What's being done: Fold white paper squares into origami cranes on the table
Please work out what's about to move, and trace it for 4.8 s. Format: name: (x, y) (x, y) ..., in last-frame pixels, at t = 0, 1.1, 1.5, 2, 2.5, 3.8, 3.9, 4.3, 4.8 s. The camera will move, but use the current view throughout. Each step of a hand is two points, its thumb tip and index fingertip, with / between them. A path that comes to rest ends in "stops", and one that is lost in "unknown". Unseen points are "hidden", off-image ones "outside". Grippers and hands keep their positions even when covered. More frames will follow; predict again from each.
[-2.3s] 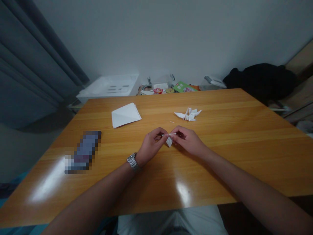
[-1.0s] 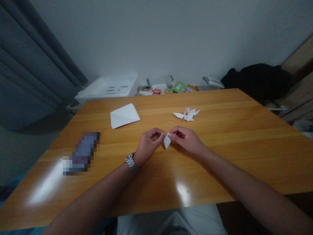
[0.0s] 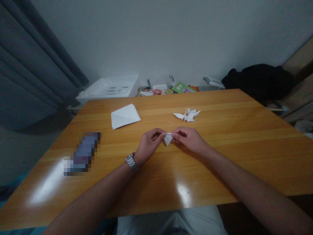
left hand: (166, 134)/(166, 136) (166, 140)/(169, 138) (169, 144)/(171, 139) (170, 147)/(171, 137) (165, 146)/(171, 137) (170, 142)/(170, 131) (171, 141)/(169, 131) (169, 141)/(169, 133) (167, 136)/(165, 139)
right hand: (172, 135)/(171, 138) (173, 135)/(173, 137) (173, 136)/(172, 136) (172, 138)/(170, 137) (175, 137)/(172, 137) (172, 138)/(170, 132) stops

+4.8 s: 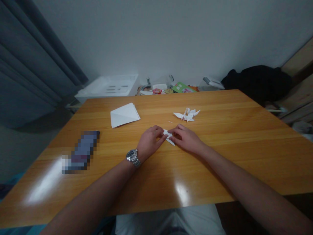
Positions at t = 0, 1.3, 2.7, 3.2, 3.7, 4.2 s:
left hand: (166, 135)/(164, 138) (165, 139)/(168, 136) (169, 145)/(169, 141) (168, 143)/(166, 142) (169, 142)/(167, 140) (165, 141)/(166, 139)
right hand: (170, 138)/(168, 133) (174, 139)/(171, 138) (173, 143)/(172, 145) (173, 143)/(172, 145) (172, 142)/(172, 144) (171, 144)/(171, 142)

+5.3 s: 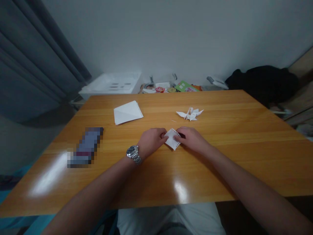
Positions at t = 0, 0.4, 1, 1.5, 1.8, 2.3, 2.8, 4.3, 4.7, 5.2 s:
partly folded white origami paper: (173, 139) (172, 138) (170, 134) (172, 138) (171, 138) (170, 138) (172, 137) (171, 143) (171, 144) (171, 146)
left hand: (167, 137)/(165, 138) (165, 136)/(165, 133) (169, 135)/(170, 127) (168, 136)/(167, 130) (169, 135)/(169, 134) (168, 134)/(170, 134) (167, 137)/(171, 132) (171, 135)/(169, 138) (171, 137)/(169, 137) (172, 138)/(170, 140)
right hand: (175, 137)/(177, 139) (174, 137)/(176, 137) (173, 138)/(175, 136) (175, 138)/(178, 140) (174, 134)/(174, 135) (173, 136)/(171, 135) (174, 135)/(173, 131) (176, 138)/(175, 143) (176, 137)/(177, 146) (174, 140)/(172, 142)

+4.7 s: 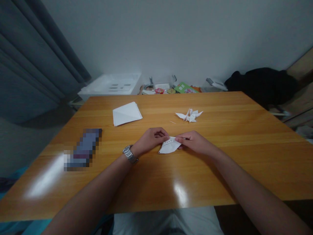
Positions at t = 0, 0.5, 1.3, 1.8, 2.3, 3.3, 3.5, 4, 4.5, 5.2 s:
partly folded white origami paper: (170, 146) (170, 147) (176, 138) (175, 142) (175, 142) (174, 139) (175, 139) (176, 140) stops
left hand: (170, 138)/(168, 138) (171, 139)/(169, 141) (174, 140)/(173, 133) (168, 134)/(171, 133) (167, 134)/(171, 134) (167, 129)/(167, 128) (166, 128)/(166, 126) (170, 131)/(168, 131) (169, 133)/(169, 135) (172, 136)/(171, 138)
right hand: (175, 138)/(176, 147) (173, 141)/(171, 144) (176, 133)/(176, 136) (173, 139)/(172, 140) (173, 138)/(174, 143) (174, 137)/(175, 141) stops

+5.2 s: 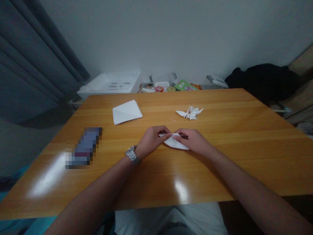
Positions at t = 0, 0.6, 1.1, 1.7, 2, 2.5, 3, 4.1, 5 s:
partly folded white origami paper: (175, 140) (177, 137) (177, 135) (177, 135) (178, 135) (176, 140) (172, 135) (170, 135) (173, 138)
left hand: (172, 135)/(171, 137) (169, 131)/(169, 132) (168, 129)/(165, 131) (167, 129)/(165, 132) (167, 129)/(166, 133) (173, 137)/(172, 138) (168, 132)/(168, 132) (166, 131)/(165, 131) (172, 134)/(173, 132)
right hand: (174, 137)/(173, 138) (177, 132)/(177, 136) (178, 131)/(178, 134) (178, 131)/(178, 133) (179, 130)/(179, 133) (176, 135)/(175, 138) (178, 133)/(176, 135) (177, 131)/(175, 131) (177, 135)/(172, 134)

